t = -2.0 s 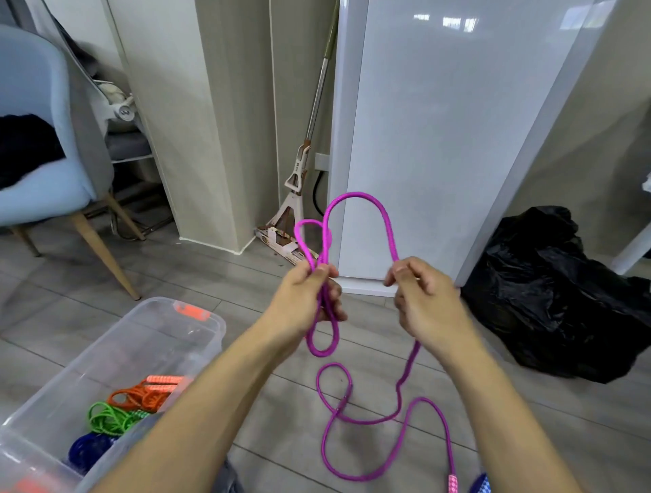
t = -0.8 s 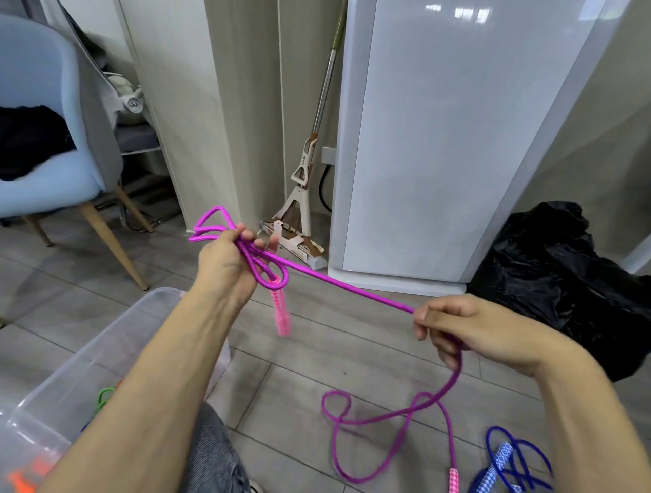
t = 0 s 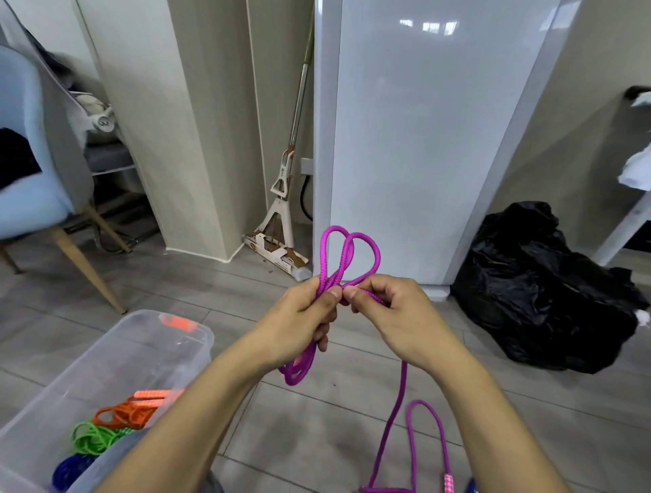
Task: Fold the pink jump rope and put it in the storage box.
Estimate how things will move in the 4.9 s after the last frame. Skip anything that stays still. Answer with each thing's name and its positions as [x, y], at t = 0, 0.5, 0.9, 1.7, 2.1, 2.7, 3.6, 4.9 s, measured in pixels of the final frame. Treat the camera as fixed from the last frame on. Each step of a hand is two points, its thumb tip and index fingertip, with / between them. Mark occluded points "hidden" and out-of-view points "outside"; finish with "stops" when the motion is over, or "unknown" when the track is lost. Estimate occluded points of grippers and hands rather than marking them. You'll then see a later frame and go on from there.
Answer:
pink jump rope: [328, 293] [229, 278] [325, 299] [227, 272] [297, 284] [265, 275] [279, 279] [276, 278]
left hand: [336, 288]/[343, 303] [218, 246]/[231, 256] [327, 281]/[338, 293] [222, 243]/[224, 248] [313, 265]/[319, 283] [278, 247]/[286, 268] [281, 252]/[291, 265] [289, 252]/[300, 265]
right hand: [346, 288]/[350, 307] [411, 281]/[406, 305] [337, 289]/[341, 310] [381, 314]/[392, 342] [351, 287]/[352, 309] [365, 335]/[368, 333] [362, 296]/[362, 318] [325, 311]/[334, 341]

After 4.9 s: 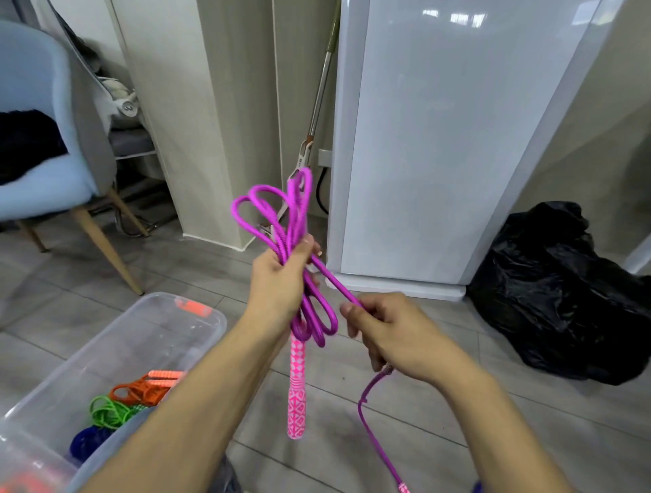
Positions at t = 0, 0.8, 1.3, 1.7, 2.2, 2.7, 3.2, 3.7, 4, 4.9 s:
pink jump rope: [295, 264] [330, 279] [319, 285] [271, 269] [325, 298] [241, 263] [298, 287] [300, 282] [304, 291] [415, 379]
left hand: [309, 239]/[320, 253] [349, 263]/[350, 286] [342, 271]/[347, 276] [290, 250]/[290, 253] [354, 268]/[346, 288] [248, 230]/[246, 240] [311, 277]/[315, 280] [306, 274]/[311, 277] [310, 270]/[322, 287] [400, 378]/[397, 372]
right hand: [343, 301]/[351, 331] [363, 277]/[359, 297] [391, 274]/[404, 308] [425, 265]/[413, 282] [340, 301]/[342, 320] [398, 311]/[408, 338] [414, 274]/[409, 300] [394, 323]/[399, 324] [437, 279]/[427, 287] [388, 272]/[394, 266]

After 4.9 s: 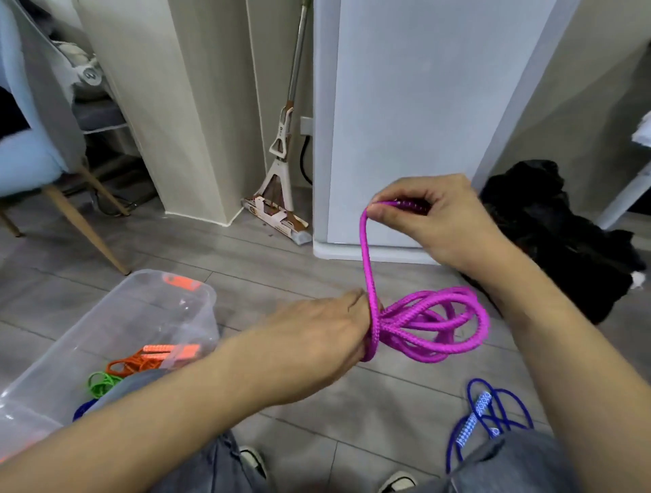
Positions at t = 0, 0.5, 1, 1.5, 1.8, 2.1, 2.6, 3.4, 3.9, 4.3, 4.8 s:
pink jump rope: [389, 323] [286, 276] [316, 289] [294, 253] [270, 255] [288, 269] [300, 261] [332, 255] [297, 240] [262, 237] [258, 241]
left hand: [375, 324]/[372, 318] [278, 250]/[284, 278] [325, 263]/[308, 272] [261, 232]/[281, 261] [255, 217]/[268, 259] [293, 245]/[302, 263] [297, 237]/[317, 252] [329, 245]/[340, 233] [292, 223]/[297, 217] [252, 221]/[261, 225] [247, 221]/[264, 227]
right hand: [363, 227]/[369, 222] [321, 314]/[322, 330] [331, 298]/[341, 296] [302, 259]/[299, 268] [309, 296]/[293, 305] [366, 326]/[340, 276] [345, 252]/[356, 234] [372, 225]/[388, 216] [324, 271]/[312, 272] [277, 317]/[296, 260] [283, 345]/[275, 290]

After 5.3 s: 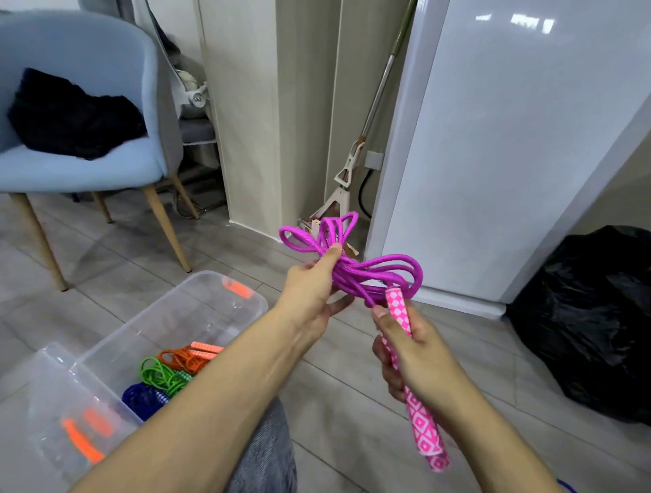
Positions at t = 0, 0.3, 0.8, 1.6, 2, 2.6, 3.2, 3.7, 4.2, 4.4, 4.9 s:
pink jump rope: [348, 266] [374, 298] [346, 311] [304, 305] [258, 332] [203, 319] [202, 308] [210, 342] [224, 345] stops
left hand: [339, 247]/[346, 263] [366, 292]/[346, 270] [379, 312]/[378, 310] [317, 276]/[320, 285] [251, 293]/[258, 306] [212, 303]/[214, 303] [192, 318]/[186, 314] [202, 334]/[192, 317] [209, 319]/[201, 300] [218, 305]/[213, 289] [301, 271]/[303, 251]
right hand: [375, 309]/[368, 310] [399, 313]/[391, 315] [410, 324]/[415, 313] [375, 339]/[371, 341] [299, 314]/[296, 310] [205, 323]/[203, 299] [215, 315]/[209, 295] [209, 345]/[214, 313] [220, 309]/[217, 285] [238, 302]/[234, 279] [329, 274]/[331, 245]

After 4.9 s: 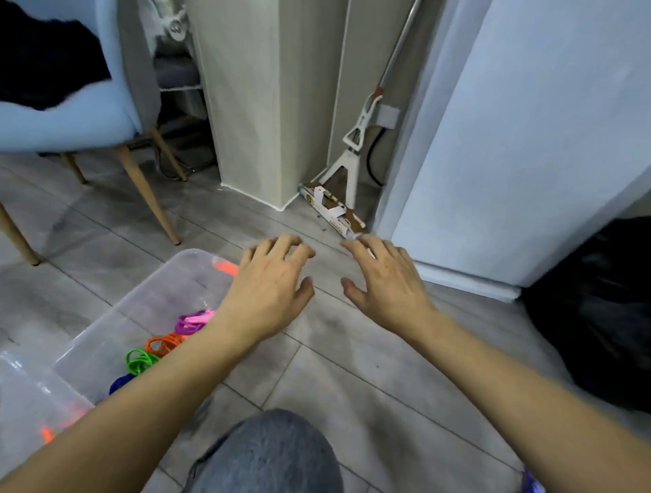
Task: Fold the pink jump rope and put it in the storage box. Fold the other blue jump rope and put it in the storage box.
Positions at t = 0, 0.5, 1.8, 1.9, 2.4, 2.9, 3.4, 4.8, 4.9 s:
blue jump rope: [532, 483] [532, 483] outside outside [481, 462] [468, 461] [468, 446] [509, 472] [532, 482]
left hand: [316, 279]/[318, 251] [549, 343]/[554, 305] [503, 479]/[514, 464] [481, 477]/[495, 466] [433, 440]/[427, 428] [416, 432]/[429, 420] [409, 408]/[406, 401] [424, 300]/[449, 311] [380, 293]/[399, 297]
right hand: [349, 280]/[352, 241] [574, 342]/[593, 297] outside outside [435, 425]/[441, 416] [487, 423]/[494, 423] outside/[450, 476] [498, 327]/[495, 346] [530, 337]/[535, 357]

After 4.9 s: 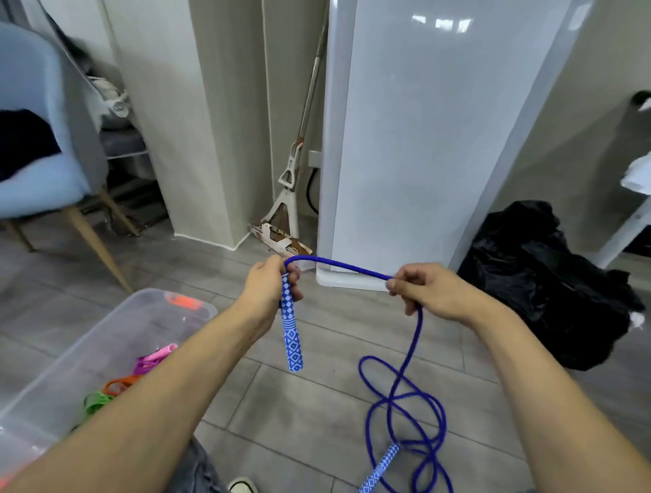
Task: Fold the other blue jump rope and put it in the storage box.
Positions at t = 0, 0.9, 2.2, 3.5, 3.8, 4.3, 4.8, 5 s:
blue jump rope: [400, 381] [410, 364] [376, 334] [381, 327] [328, 286] [315, 280] [279, 279] [320, 278]
left hand: [283, 272]/[294, 271] [259, 236]/[273, 245] [281, 237]/[292, 240] [279, 248]/[285, 249] [327, 263]/[338, 269] [305, 249]/[317, 255] [268, 230]/[277, 233] [324, 253]/[334, 262]
right hand: [387, 283]/[393, 297] [416, 252]/[408, 268] [367, 272]/[364, 289] [402, 258]/[402, 277] [344, 257]/[350, 274] [329, 276]/[337, 296] [375, 266]/[375, 284] [342, 264]/[341, 278]

